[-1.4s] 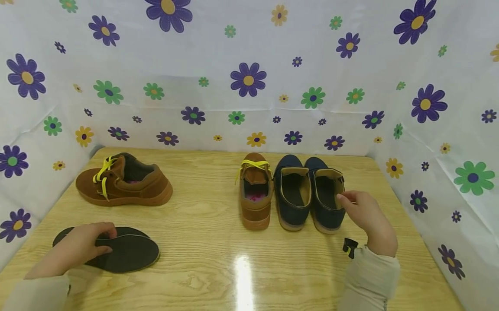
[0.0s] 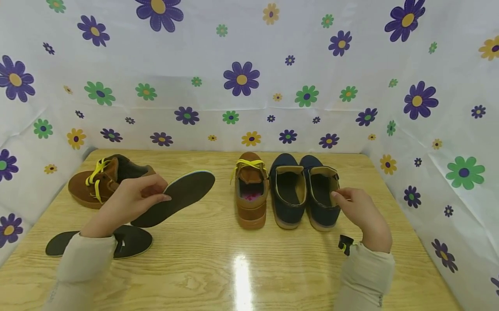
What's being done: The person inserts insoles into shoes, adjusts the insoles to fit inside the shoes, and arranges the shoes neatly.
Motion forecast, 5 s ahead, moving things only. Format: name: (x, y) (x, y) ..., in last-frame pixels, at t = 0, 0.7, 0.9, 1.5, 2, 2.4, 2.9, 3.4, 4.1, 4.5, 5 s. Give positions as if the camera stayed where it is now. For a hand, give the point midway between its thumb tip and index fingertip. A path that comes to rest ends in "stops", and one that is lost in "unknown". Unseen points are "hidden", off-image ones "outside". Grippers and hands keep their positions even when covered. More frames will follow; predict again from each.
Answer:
black insole: (175, 198) (215, 170) (221, 165) (216, 158) (224, 166) (228, 170) (245, 180) (252, 177) (259, 185) (258, 193) (257, 192)
left hand: (165, 194) (201, 172) (207, 168) (204, 162) (213, 164) (226, 171) (246, 183) (248, 180) (243, 182) (244, 191) (247, 186)

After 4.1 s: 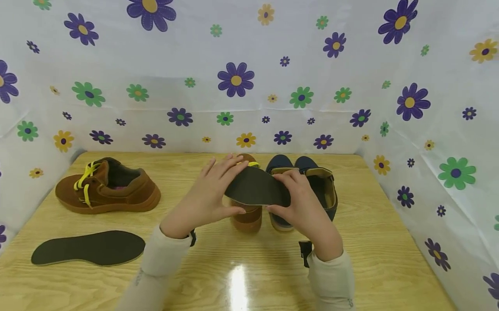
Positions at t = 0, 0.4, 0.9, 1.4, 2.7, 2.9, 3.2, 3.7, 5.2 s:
black insole: (255, 187) (254, 195) (253, 195) (294, 178) (267, 220) (260, 212) (253, 206) (251, 203) (246, 191)
left hand: (238, 185) (240, 194) (242, 189) (233, 176) (237, 167) stops
right hand: (261, 191) (256, 195) (253, 191) (281, 178) (256, 201) (249, 197) (242, 190) (239, 184) (239, 213)

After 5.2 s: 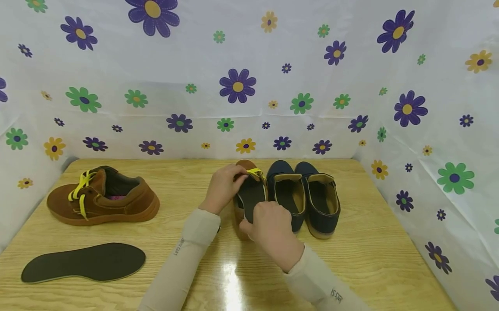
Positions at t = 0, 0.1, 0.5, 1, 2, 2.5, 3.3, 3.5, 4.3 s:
right hand: (244, 221) (244, 218) (242, 207) (238, 198) (235, 189) (234, 191) (239, 196) (239, 195) unknown

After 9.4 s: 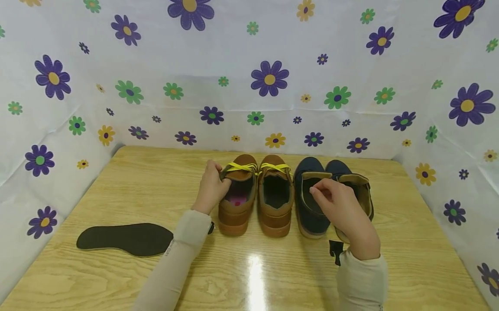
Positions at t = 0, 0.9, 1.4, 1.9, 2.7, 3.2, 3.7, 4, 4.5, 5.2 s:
black insole: (126, 238) (126, 238) (126, 238) (126, 238) (126, 238) (126, 240) (127, 240) (127, 238) (149, 224) (195, 197)
left hand: (217, 174) (223, 177) (223, 177) (222, 178) (203, 194) (153, 227) (153, 230) (153, 227) (166, 209) (196, 176)

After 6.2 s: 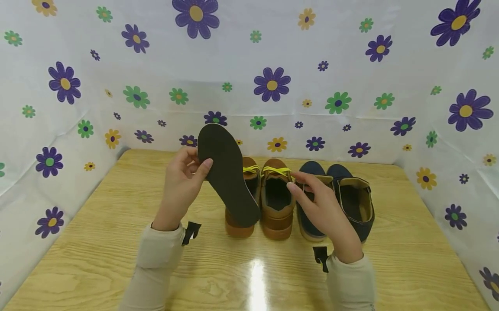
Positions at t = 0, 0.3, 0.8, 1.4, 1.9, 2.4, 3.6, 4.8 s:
black insole: (229, 175) (239, 167) (255, 174) (266, 183) (268, 192) (269, 193) (281, 228) (253, 213)
left hand: (204, 159) (208, 156) (233, 167) (235, 167) (254, 187) (258, 190) (245, 177) (234, 173)
right hand: (280, 179) (262, 180) (256, 180) (268, 189) (269, 191) (269, 191) (271, 213) (242, 198)

